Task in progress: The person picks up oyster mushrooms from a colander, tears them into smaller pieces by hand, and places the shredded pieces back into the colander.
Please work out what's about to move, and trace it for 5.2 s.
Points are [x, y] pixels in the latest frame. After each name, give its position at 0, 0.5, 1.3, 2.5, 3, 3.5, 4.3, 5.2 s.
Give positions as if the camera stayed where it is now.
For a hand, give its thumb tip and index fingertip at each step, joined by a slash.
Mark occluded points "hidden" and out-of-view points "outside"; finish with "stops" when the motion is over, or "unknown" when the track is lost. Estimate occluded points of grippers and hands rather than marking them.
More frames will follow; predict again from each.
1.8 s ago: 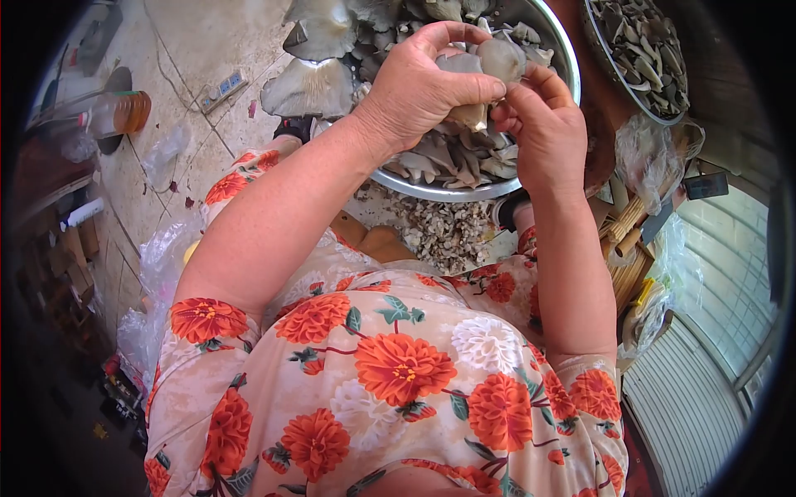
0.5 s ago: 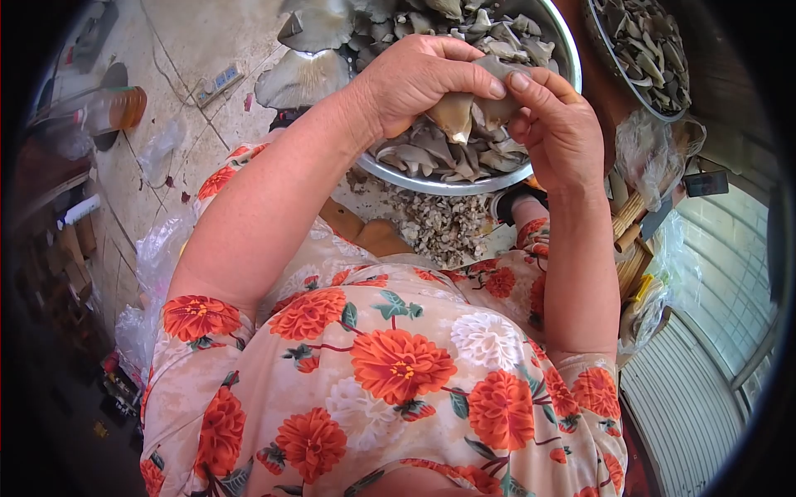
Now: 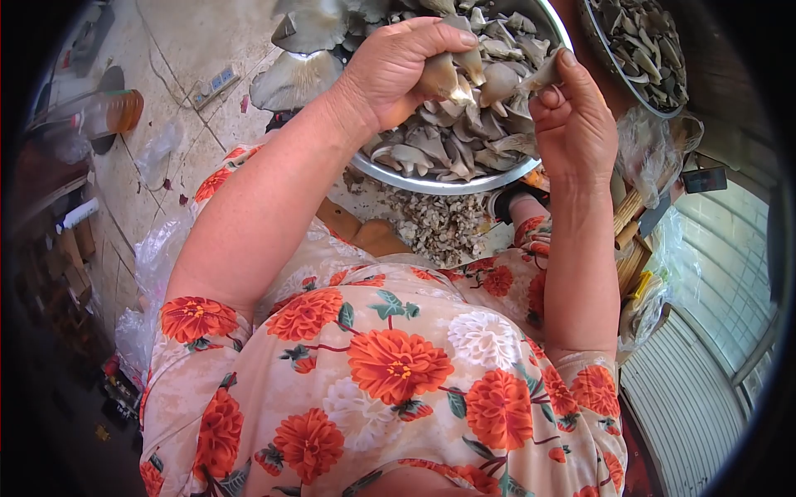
grey oyster mushroom cluster: [445, 68] [464, 87] [475, 82] [466, 88] [484, 83] [484, 72] [464, 53] [491, 97]
left hand: [474, 41]/[483, 40] [489, 55]/[491, 50] [488, 56]/[493, 52] [489, 50]/[491, 53] [488, 82]/[498, 56] [476, 62]/[495, 41] [440, 35]/[460, 25] [490, 112]/[489, 90]
right hand: [564, 58]/[553, 58] [548, 64]/[538, 61] [519, 69]/[522, 54] [540, 79]/[530, 73] [481, 212]/[479, 205] [509, 96]/[492, 87] [536, 94]/[511, 61] [496, 88]/[498, 91]

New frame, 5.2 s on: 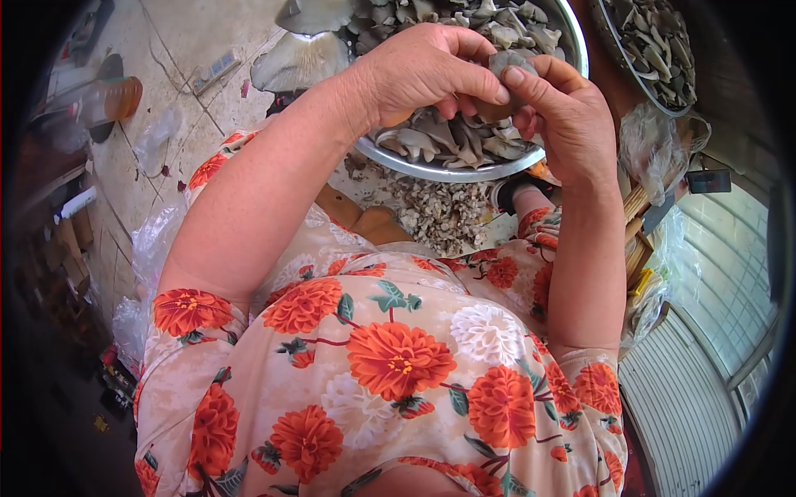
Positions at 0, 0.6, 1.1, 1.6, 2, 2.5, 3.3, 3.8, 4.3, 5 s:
grey oyster mushroom cluster: [505, 82] [494, 61] [504, 57] [500, 58] [484, 24] hidden hidden hidden hidden hidden
large dark grey oyster mushroom: hidden hidden hidden hidden hidden hidden hidden hidden [394, 28] [481, 60]
left hand: [503, 98]/[502, 76] [482, 41]/[486, 40] [494, 29]/[498, 34] [490, 37]/[494, 43] [477, 5]/[475, 5] outside [386, 47]/[377, 29] [387, 41]/[375, 22] [387, 17]/[377, 4] [455, 30]/[476, 23]
right hand: [511, 74]/[511, 77] [569, 48]/[556, 46] [547, 61]/[545, 44] [508, 75]/[520, 72] [483, 117]/[490, 106] [462, 214]/[440, 178] [432, 229]/[415, 200] [440, 230]/[428, 205] [437, 224]/[425, 200] [528, 63]/[513, 59]

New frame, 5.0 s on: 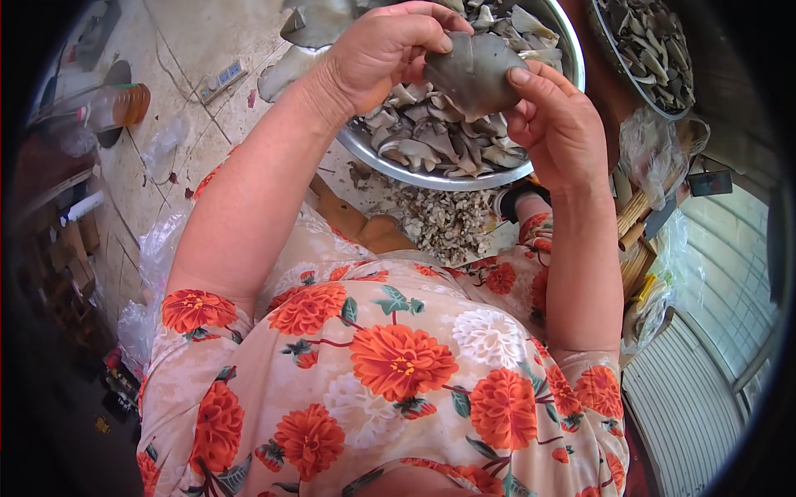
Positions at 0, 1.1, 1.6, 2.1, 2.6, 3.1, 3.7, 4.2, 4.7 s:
large dark grey oyster mushroom: [475, 72] [448, 73] [502, 89] [570, 84] [513, 90] [529, 73] [526, 70] stops
left hand: [450, 44]/[470, 36] [444, 47]/[475, 53] [502, 119]/[497, 63] [480, 53]/[477, 47] [496, 82]/[497, 50] [504, 63]/[480, 28] [507, 86]/[500, 72] [502, 78]/[496, 61] [502, 76]/[494, 62]
right hand: [520, 74]/[506, 70] [553, 65]/[533, 65] [512, 90]/[499, 84] [591, 69]/[577, 66] [522, 76]/[511, 73] [551, 60]/[544, 63] [546, 56]/[540, 58] [545, 56]/[536, 57] [538, 49]/[525, 54]

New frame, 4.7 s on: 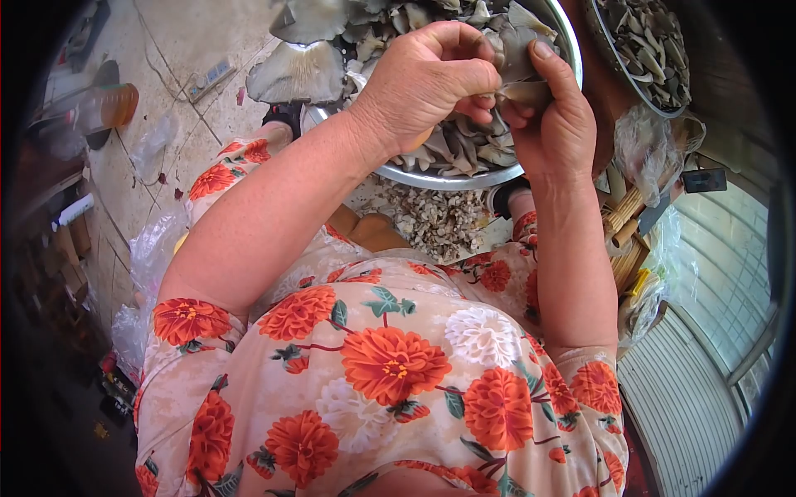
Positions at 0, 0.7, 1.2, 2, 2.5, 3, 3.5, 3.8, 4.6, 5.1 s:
large dark grey oyster mushroom: [524, 67] [539, 60] [549, 43] hidden hidden hidden hidden hidden hidden hidden
small grey oyster mushroom: hidden hidden hidden hidden [502, 45] [474, 57] [515, 60] hidden hidden hidden
left hand: [503, 75]/[495, 60] [486, 69]/[479, 50] [471, 239]/[470, 226] [420, 29]/[406, 29] [472, 56]/[480, 42] [479, 72]/[477, 54] [468, 75]/[463, 67] [429, 46]/[423, 43] [425, 27]/[418, 19] [481, 53]/[480, 54]
right hand: [541, 48]/[526, 53] [563, 41]/[548, 40] [563, 36]/[557, 40] [530, 64]/[529, 48] [533, 42]/[514, 47] [491, 56]/[488, 61] [546, 46]/[529, 47] [516, 77]/[515, 73] [515, 89]/[518, 75] [507, 73]/[513, 57]

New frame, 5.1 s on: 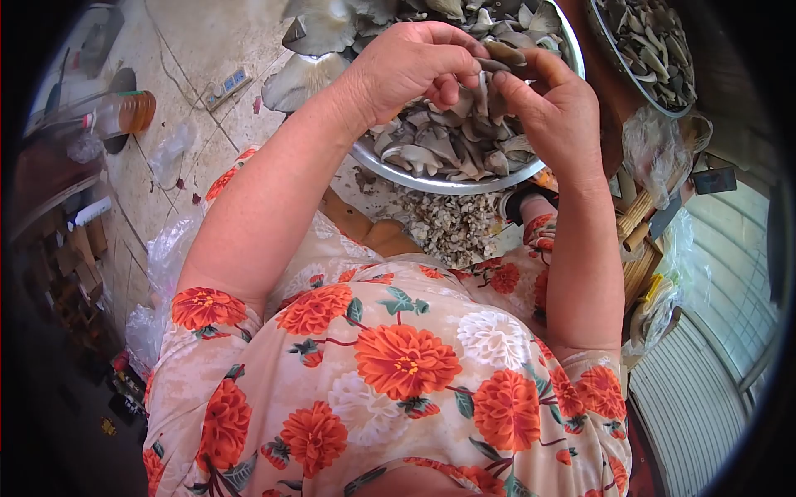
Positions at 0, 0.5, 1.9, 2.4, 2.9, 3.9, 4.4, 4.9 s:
small grey oyster mushroom: [498, 60] [475, 73] hidden hidden hidden hidden hidden hidden
grey oyster mushroom: hidden hidden hidden hidden hidden [487, 57] [482, 63] [524, 67]
left hand: [478, 60]/[479, 61] [457, 50]/[463, 58] [411, 88]/[416, 84] [370, 31]/[378, 17] [380, 54]/[383, 47] [482, 69]/[481, 58] [465, 43]/[473, 42] [464, 61]/[476, 35]
right hand: [505, 78]/[511, 62] [501, 71]/[500, 64] [519, 83]/[523, 70] [511, 83]/[514, 70] [516, 98]/[519, 84] [501, 77]/[497, 78] [512, 58]/[503, 63] [551, 57]/[538, 52]

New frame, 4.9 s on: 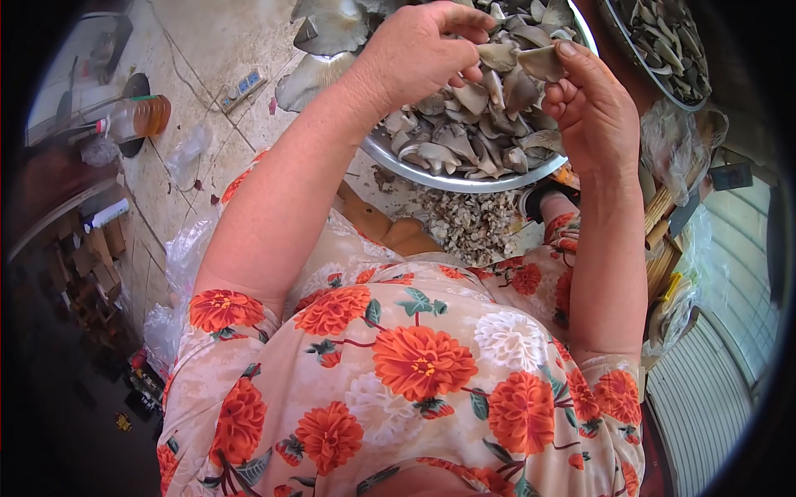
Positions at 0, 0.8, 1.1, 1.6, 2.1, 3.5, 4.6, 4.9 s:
small grey oyster mushroom: hidden hidden [475, 24] [501, 45] [493, 33] [476, 98] hidden hidden
left hand: [479, 56]/[490, 30] [397, 67]/[394, 59] [435, 28]/[459, 26] [480, 53]/[495, 50] [481, 37]/[498, 41] [472, 108]/[468, 89] [396, 46]/[395, 38] [422, 28]/[418, 26]
right hand: [567, 51]/[553, 46] [527, 83]/[528, 74] [518, 75]/[515, 65] [527, 56]/[516, 60] [521, 52]/[511, 58] [464, 235]/[449, 227] [451, 231]/[439, 210] [469, 162]/[464, 145]

